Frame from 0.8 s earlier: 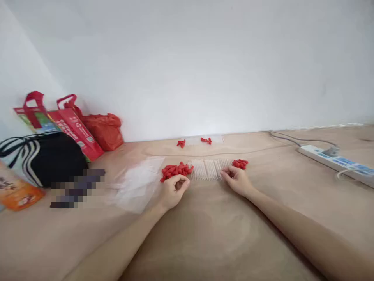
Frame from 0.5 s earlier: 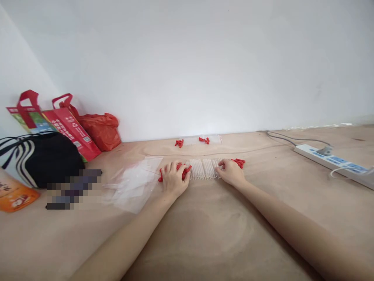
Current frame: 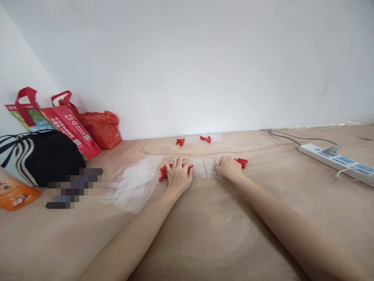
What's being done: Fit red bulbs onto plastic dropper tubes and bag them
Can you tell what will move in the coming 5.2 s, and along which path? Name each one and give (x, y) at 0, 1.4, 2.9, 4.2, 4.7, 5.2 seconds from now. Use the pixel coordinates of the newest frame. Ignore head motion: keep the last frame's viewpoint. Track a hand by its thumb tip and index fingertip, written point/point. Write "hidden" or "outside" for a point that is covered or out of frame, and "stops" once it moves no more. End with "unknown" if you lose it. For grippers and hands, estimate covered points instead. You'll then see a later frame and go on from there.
red rubber bulb: hidden (195, 180) (199, 188) (228, 149) (228, 156) (228, 156)
clear dropper tube: (217, 168) (207, 180) (207, 187) (235, 158) (233, 168) (233, 168)
left hand: (191, 169)/(190, 168) (196, 182)/(197, 181) (203, 189)/(202, 192) (192, 180)/(194, 173) (191, 180)/(192, 175) (185, 173)/(182, 168)
right hand: (218, 165)/(221, 166) (212, 182)/(208, 181) (211, 187)/(210, 191) (238, 161)/(237, 165) (233, 166)/(237, 173) (238, 160)/(239, 164)

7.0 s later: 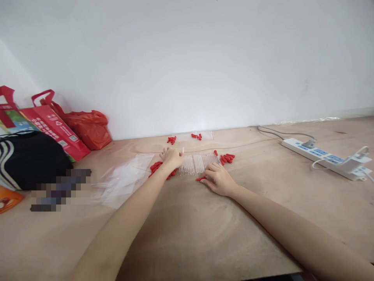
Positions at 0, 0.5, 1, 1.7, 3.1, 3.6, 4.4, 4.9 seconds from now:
clear dropper tube: (182, 152) (188, 177) (190, 178) (192, 180) (193, 183) (193, 183) (193, 179) (193, 179)
left hand: (183, 153)/(181, 157) (187, 179)/(188, 177) (187, 180)/(191, 178) (188, 182)/(195, 181) (190, 185)/(194, 183) (191, 185)/(194, 182) (188, 182)/(190, 183) (188, 183)/(190, 184)
right hand: (202, 180)/(203, 179) (204, 176)/(197, 174) (202, 179)/(194, 177) (200, 182)/(195, 182) (197, 186)/(197, 185) (198, 185)/(201, 185) (200, 182)/(198, 175) (201, 179)/(199, 179)

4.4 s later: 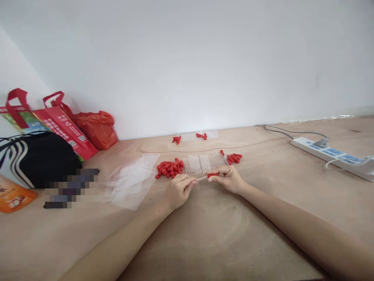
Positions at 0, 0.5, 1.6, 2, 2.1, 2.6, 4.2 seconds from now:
red rubber bulb: (213, 175) (213, 175) (224, 148) (223, 150) stops
clear dropper tube: (201, 179) (201, 179) (227, 159) (227, 161) stops
right hand: (208, 181)/(206, 175) (209, 178)/(207, 178) (221, 153)/(224, 151) (220, 153)/(222, 151) (219, 154)/(221, 151) (233, 151)/(234, 152) (226, 160)/(223, 156)

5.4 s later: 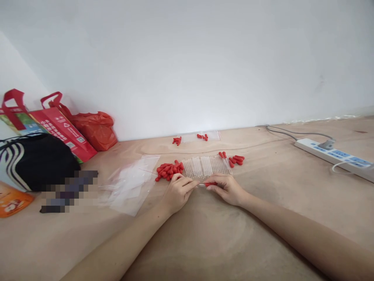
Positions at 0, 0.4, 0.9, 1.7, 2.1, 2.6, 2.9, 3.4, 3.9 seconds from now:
red rubber bulb: (210, 184) (210, 186) (210, 188) (209, 187) (219, 162) (227, 150) (227, 151) stops
clear dropper tube: (200, 184) (201, 186) (201, 188) (202, 188) (209, 180) (229, 161) (229, 163) stops
red rubber bulb: hidden hidden hidden hidden hidden hidden hidden (237, 158) (232, 163)
left hand: (195, 185)/(200, 185) (196, 188)/(201, 188) (197, 189)/(202, 189) (198, 189)/(203, 189) (198, 186)/(199, 174) (197, 186)/(198, 186) (197, 186)/(198, 187) (190, 182)/(188, 182) (198, 162)/(192, 162)
right hand: (208, 187)/(203, 186) (209, 189)/(204, 189) (207, 191)/(203, 190) (207, 192)/(203, 190) (219, 161)/(219, 159) (225, 149)/(225, 150) (224, 150)/(226, 151) (239, 159)/(240, 159) (234, 166)/(234, 165)

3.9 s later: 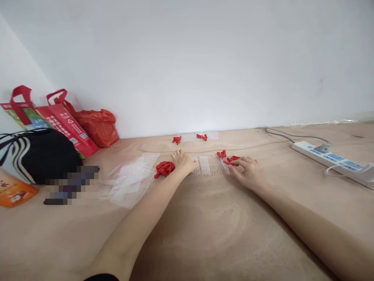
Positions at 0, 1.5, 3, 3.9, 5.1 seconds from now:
red rubber bulb: (228, 162) (206, 180) (208, 186) (208, 186) (227, 152)
clear dropper tube: (192, 164) (196, 180) (200, 185) (199, 185) (230, 164)
left hand: (196, 161)/(190, 161) (192, 181)/(195, 182) (198, 186)/(202, 187) (198, 187)/(198, 188) (197, 184)/(197, 189)
right hand: (230, 166)/(230, 165) (208, 182)/(204, 182) (206, 188)/(204, 187) (206, 188)/(203, 186) (226, 152)/(227, 150)

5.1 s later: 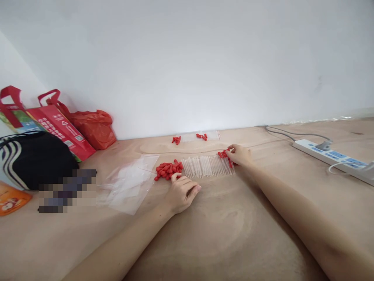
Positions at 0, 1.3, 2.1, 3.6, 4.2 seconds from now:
clear dropper tube: (232, 164) (240, 168) stops
red rubber bulb: hidden (238, 159) (212, 183) (212, 187) (212, 189)
clear dropper tube: hidden (193, 165) (201, 178) (204, 187) (204, 189)
left hand: (199, 186)/(199, 191) (193, 163)/(189, 164) (195, 177)/(196, 179) (192, 188)/(202, 186) (194, 190)/(204, 188)
right hand: (227, 151)/(228, 150) (237, 163)/(234, 162) (210, 186)/(210, 184) (211, 190)/(207, 189) (208, 192)/(207, 191)

